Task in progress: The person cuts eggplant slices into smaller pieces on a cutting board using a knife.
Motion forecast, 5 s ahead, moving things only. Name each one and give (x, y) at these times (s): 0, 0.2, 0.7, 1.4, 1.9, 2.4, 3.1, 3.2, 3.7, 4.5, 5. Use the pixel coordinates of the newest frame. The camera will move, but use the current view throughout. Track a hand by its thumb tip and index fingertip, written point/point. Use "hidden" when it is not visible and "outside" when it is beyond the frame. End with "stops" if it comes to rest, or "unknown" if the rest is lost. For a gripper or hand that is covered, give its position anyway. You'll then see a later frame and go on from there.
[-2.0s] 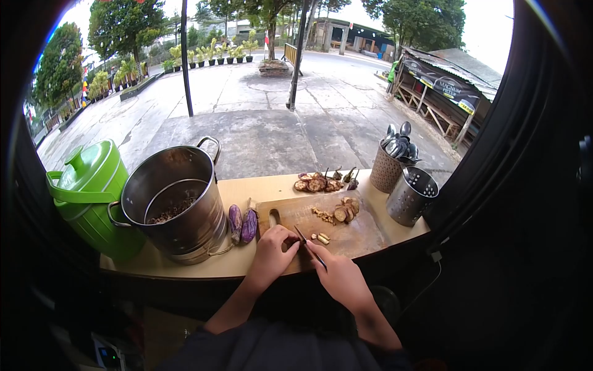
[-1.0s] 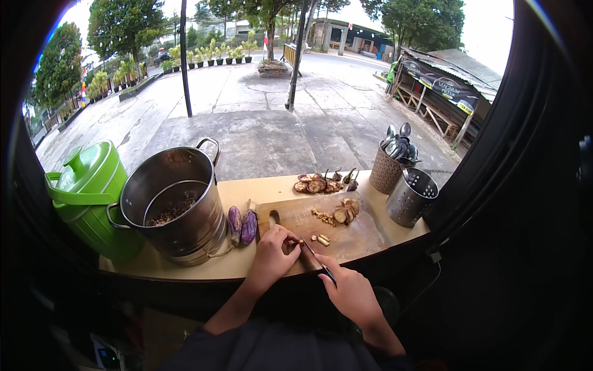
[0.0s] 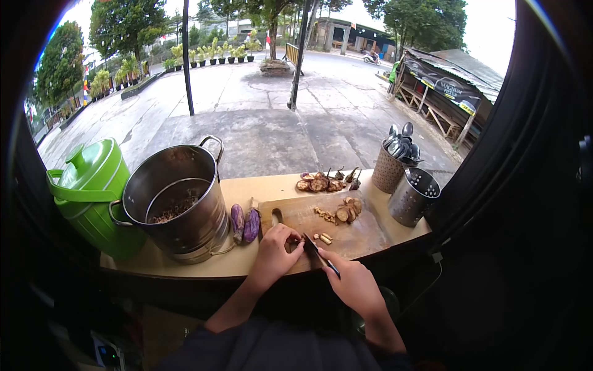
black-handled kitchen knife: (319, 253) (318, 252) (315, 253) (318, 256) (316, 255) (308, 247) (320, 251) (319, 254) (313, 254) (312, 253) (309, 247)
right hand: (326, 269)/(323, 251) (323, 268)/(322, 250) (321, 272)/(319, 252) (325, 272)/(323, 254) (321, 273)/(319, 253) (314, 266)/(312, 248) (324, 268)/(323, 249) (323, 270)/(322, 251) (318, 271)/(316, 252) (319, 270)/(317, 252) (316, 264)/(313, 249)

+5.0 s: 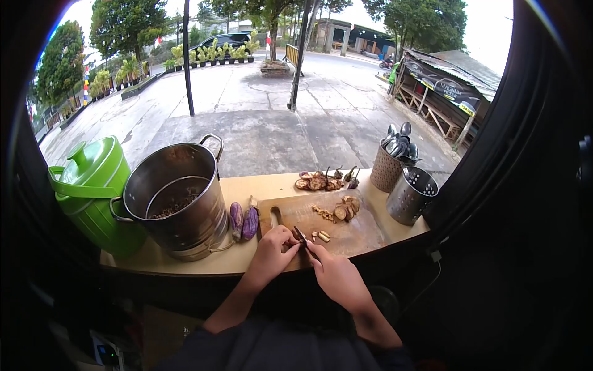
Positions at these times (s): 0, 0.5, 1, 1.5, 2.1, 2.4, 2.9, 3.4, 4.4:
black-handled kitchen knife: (307, 244) (307, 243) (317, 246) (316, 252) (315, 254) (314, 250) (311, 247) (317, 251) (301, 242)

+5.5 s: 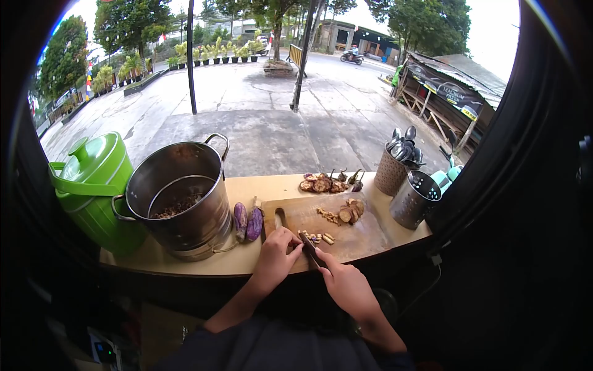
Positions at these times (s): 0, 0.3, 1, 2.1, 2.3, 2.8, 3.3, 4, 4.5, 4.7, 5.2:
black-handled kitchen knife: (312, 252) (333, 244) (340, 260) (325, 257) (325, 260) (317, 248) (327, 255) (342, 247) (367, 250) (371, 243) (357, 242)
bunch of eggplant pieces: (298, 244) (301, 238) (308, 239) (297, 240) (297, 241) (298, 241) (301, 241) (321, 236) stops
left hand: (300, 247)/(295, 244) (302, 240)/(299, 237) (315, 243)/(310, 238) (302, 244)/(298, 240) (302, 245)/(298, 241) (302, 244)/(298, 241) (303, 243)/(298, 241) (311, 239)/(330, 225) (307, 232)/(312, 219) (321, 236)/(323, 222) (319, 224)/(321, 220)
right hand: (322, 269)/(320, 250) (336, 261)/(337, 240) (343, 276)/(348, 263) (330, 272)/(328, 251) (330, 273)/(328, 254) (324, 263)/(320, 246) (336, 270)/(332, 254) (344, 256)/(350, 239) (371, 259)/(379, 244) (374, 258)/(382, 245) (363, 251)/(366, 240)

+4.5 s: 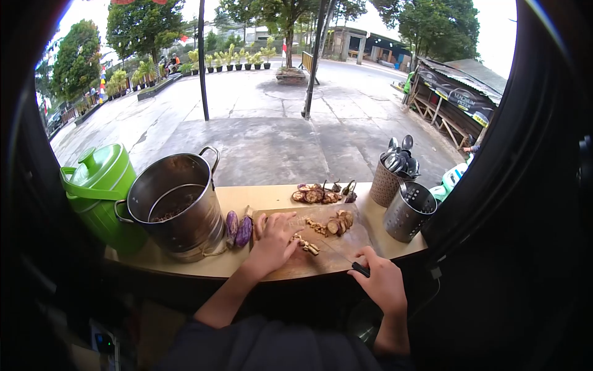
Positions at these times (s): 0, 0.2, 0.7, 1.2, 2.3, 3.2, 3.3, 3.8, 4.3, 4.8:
black-handled kitchen knife: (348, 262) (354, 256) (340, 254) (350, 251) (333, 240) (335, 260) (335, 260) (331, 261) (328, 265) (318, 254)
bunch of eggplant pieces: (307, 245) (307, 245) (307, 245) (305, 244) (300, 230) (302, 243) stops
left hand: (293, 241)/(299, 230) (306, 246)/(309, 233) (305, 235)/(307, 231) (313, 253)/(313, 244) (305, 235)/(304, 229) (306, 248)/(304, 243) (305, 247)/(302, 240) (303, 245)/(301, 240) (304, 246)/(300, 244) (304, 247)/(299, 245)
right hand: (352, 272)/(361, 258) (356, 271)/(365, 258) (345, 263)/(349, 253) (352, 263)/(357, 256) (342, 254)/(341, 242) (346, 276)/(345, 259) (345, 276)/(343, 260) (341, 276)/(339, 260) (337, 281)/(334, 264) (328, 270)/(325, 256)

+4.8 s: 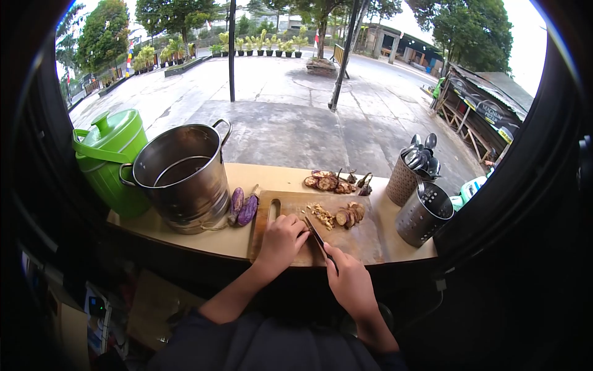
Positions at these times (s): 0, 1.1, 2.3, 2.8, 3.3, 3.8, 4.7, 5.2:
black-handled kitchen knife: (321, 244) (327, 254) (329, 255) (333, 252) (329, 255) (320, 246) (326, 251) (320, 246)

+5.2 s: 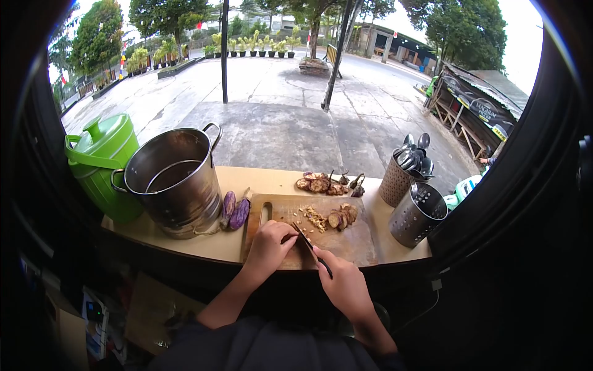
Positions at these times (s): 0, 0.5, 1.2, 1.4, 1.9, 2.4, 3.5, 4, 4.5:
black-handled kitchen knife: (312, 249) (317, 251) (314, 249) (315, 249) (315, 255) (314, 256) (322, 258) (317, 258) (321, 254)
left hand: (295, 238)/(294, 234) (293, 236)/(289, 230) (295, 237)/(287, 234) (291, 237)/(286, 234) (288, 234)/(285, 232) (288, 236)/(284, 233) (291, 234)/(289, 223) stops
right hand: (319, 267)/(318, 250) (324, 269)/(322, 251) (320, 266)/(319, 250) (322, 265)/(321, 248) (321, 271)/(320, 254) (320, 271)/(319, 255) (329, 274)/(327, 256) (325, 273)/(324, 257) (328, 269)/(328, 252)

